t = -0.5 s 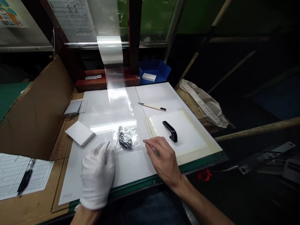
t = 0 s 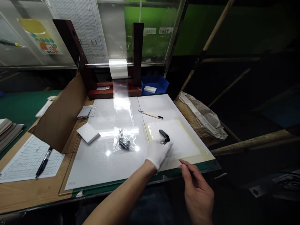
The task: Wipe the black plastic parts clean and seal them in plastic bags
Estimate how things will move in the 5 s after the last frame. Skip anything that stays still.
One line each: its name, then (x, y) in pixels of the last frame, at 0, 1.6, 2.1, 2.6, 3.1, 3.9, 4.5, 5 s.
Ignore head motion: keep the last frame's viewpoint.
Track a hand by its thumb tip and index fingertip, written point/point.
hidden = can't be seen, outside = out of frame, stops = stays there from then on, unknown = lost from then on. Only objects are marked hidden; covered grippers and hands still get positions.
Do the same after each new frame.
black plastic handle: hidden (102, 174) (106, 173) (98, 203) (106, 184) (100, 194) (96, 204) (98, 194)
white cleaning sponge: (88, 133) (114, 162) (98, 195) (103, 193) (103, 198) (117, 170) (109, 187) (112, 173)
right hand: (181, 165)/(179, 162) (107, 184)/(99, 172) (106, 190)/(100, 177) (107, 195)/(99, 189) (109, 194)/(104, 187) (111, 186)/(106, 178) (111, 189)/(106, 182) (111, 184)/(105, 175)

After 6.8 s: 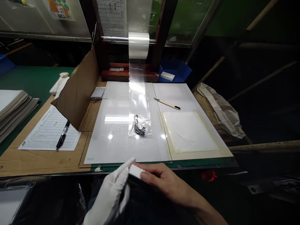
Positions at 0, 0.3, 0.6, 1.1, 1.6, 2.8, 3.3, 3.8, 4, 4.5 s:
black plastic handle: (133, 179) (133, 175) (123, 170) (129, 171) (130, 169) (123, 179) (112, 181) (112, 188) (111, 191) (90, 189)
white cleaning sponge: (137, 171) (141, 167) (137, 156) (142, 152) (144, 150) (135, 163) (125, 168) (117, 167) (116, 170) (105, 123)
left hand: (123, 161)/(122, 152) (127, 161)/(129, 155) (121, 158)/(131, 176) (131, 167)/(135, 178) (133, 171)/(134, 180) (138, 175)/(135, 172) (125, 172)/(128, 166) (125, 174)/(124, 169) (122, 173)/(124, 167) (101, 180)/(98, 165)
right hand: (143, 173)/(134, 162) (144, 168)/(136, 157) (137, 168)/(133, 151) (142, 164)/(133, 155) (142, 165)/(134, 155) (134, 186)/(123, 173) (125, 184)/(113, 176) (117, 180)/(107, 169) (118, 174)/(108, 164) (93, 130)/(93, 119)

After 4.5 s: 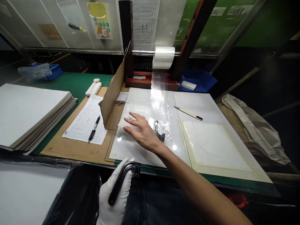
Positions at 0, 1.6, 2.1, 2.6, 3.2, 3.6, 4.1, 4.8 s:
black plastic handle: (122, 178) hidden hidden (181, 167) (162, 119) (162, 119) (159, 120) (159, 120)

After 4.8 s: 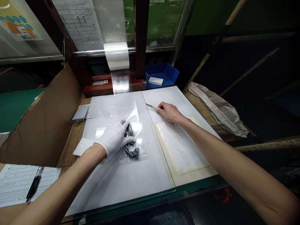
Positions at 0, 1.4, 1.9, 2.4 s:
left hand: (135, 138)/(131, 125) (124, 112)/(118, 102) (126, 141)/(132, 140) (133, 139)/(133, 126)
right hand: (157, 109)/(159, 109) (130, 106)/(131, 108) (140, 142)/(131, 142) (133, 128)/(126, 122)

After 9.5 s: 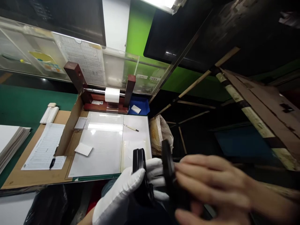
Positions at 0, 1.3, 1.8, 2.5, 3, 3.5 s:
bunch of black plastic handles: (141, 175) hidden (208, 185) (136, 179) (108, 167) (120, 154)

